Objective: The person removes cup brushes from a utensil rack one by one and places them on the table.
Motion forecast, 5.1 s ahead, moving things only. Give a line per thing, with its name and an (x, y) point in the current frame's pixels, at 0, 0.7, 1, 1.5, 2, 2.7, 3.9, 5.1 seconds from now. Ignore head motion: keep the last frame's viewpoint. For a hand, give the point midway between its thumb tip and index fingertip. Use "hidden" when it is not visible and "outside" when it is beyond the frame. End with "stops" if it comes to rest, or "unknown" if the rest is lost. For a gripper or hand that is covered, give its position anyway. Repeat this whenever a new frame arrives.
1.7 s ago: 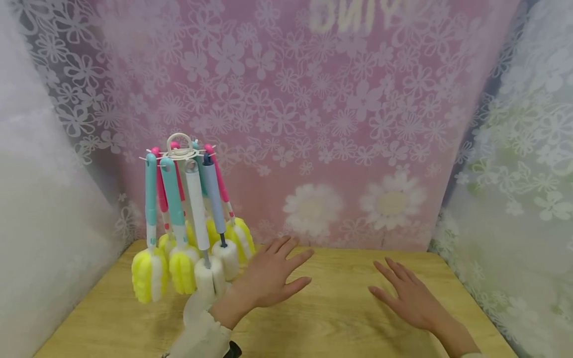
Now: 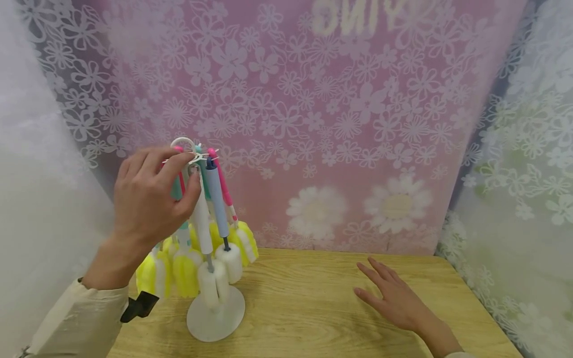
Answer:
blue-handled white sponge brush: (222, 227) (222, 227) (222, 227) (222, 227) (222, 227) (218, 224) (246, 221) (291, 243)
right hand: (363, 276) (358, 274) (347, 264) (309, 244) (253, 223) (226, 214) (251, 217) (299, 234)

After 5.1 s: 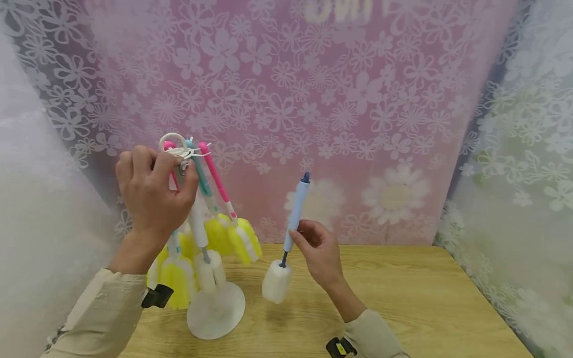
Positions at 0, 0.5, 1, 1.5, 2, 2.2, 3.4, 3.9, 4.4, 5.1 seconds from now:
blue-handled white sponge brush: (289, 240) (287, 273) (279, 295) (270, 305) stops
left hand: (189, 162) (189, 163) (190, 163) (189, 163) (189, 163) (189, 163) (182, 161) (174, 167) (186, 171) (186, 165)
right hand: (297, 229) (294, 253) (285, 274) (276, 286) (276, 291) (275, 292) (278, 291) (291, 275) (286, 244) (236, 210)

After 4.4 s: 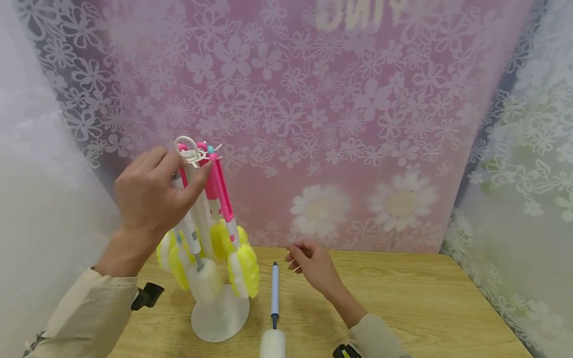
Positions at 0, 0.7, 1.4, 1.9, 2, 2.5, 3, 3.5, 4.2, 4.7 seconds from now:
pink-handled yellow sponge brush: (231, 225) (231, 225) (231, 223) (244, 223) (251, 223) (296, 250) (306, 296) (302, 305) (305, 309) (298, 312)
right hand: (293, 248) (245, 213) (231, 209) (246, 208) (255, 207) (300, 223) (309, 267) (306, 282) (309, 286) (301, 290)

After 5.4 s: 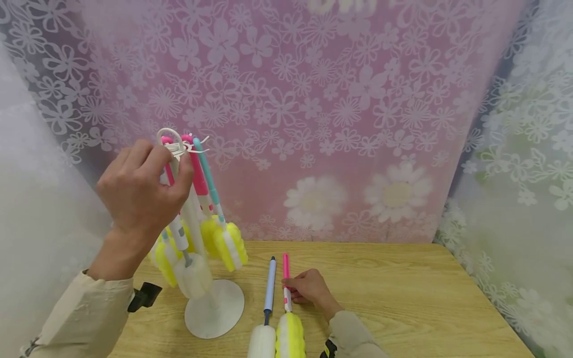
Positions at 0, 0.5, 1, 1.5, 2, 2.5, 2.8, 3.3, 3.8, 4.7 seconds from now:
teal-handled yellow sponge brush: (218, 206) (218, 206) (218, 206) (218, 206) (218, 206) (218, 206) (218, 206) (211, 221) (210, 221) (225, 218)
right hand: (290, 283) (296, 280) (305, 271) (306, 265) (308, 264) (299, 231) (273, 215) (223, 204) (216, 206) (231, 203)

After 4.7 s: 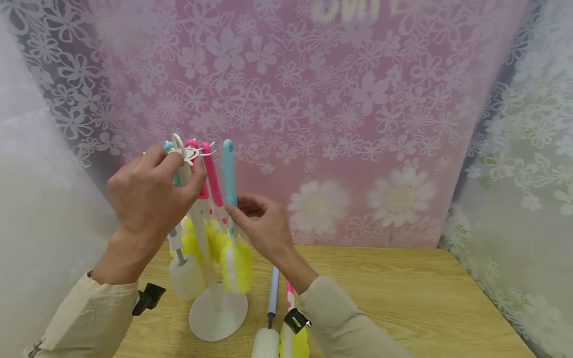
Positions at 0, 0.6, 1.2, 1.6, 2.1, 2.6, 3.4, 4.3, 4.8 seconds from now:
teal-handled yellow sponge brush: (232, 219) (288, 221) (323, 258) (328, 293) (322, 306) (318, 311) stops
left hand: (193, 164) (189, 165) (187, 158) (191, 161) (191, 162) (190, 166) (206, 170) (206, 158) (197, 160)
right hand: (236, 206) (292, 207) (325, 235) (330, 268) (325, 287) (321, 292) (320, 292) (332, 279) (313, 247)

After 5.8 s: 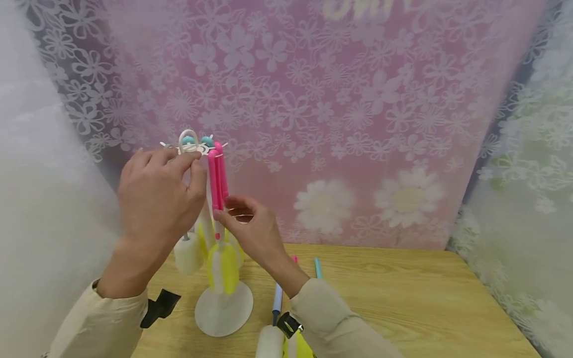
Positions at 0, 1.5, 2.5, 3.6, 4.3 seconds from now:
pink-handled yellow sponge brush: (218, 223) (321, 216) (367, 302) (351, 311) (351, 312)
right hand: (224, 208) (330, 201) (368, 278) (351, 292) (359, 285)

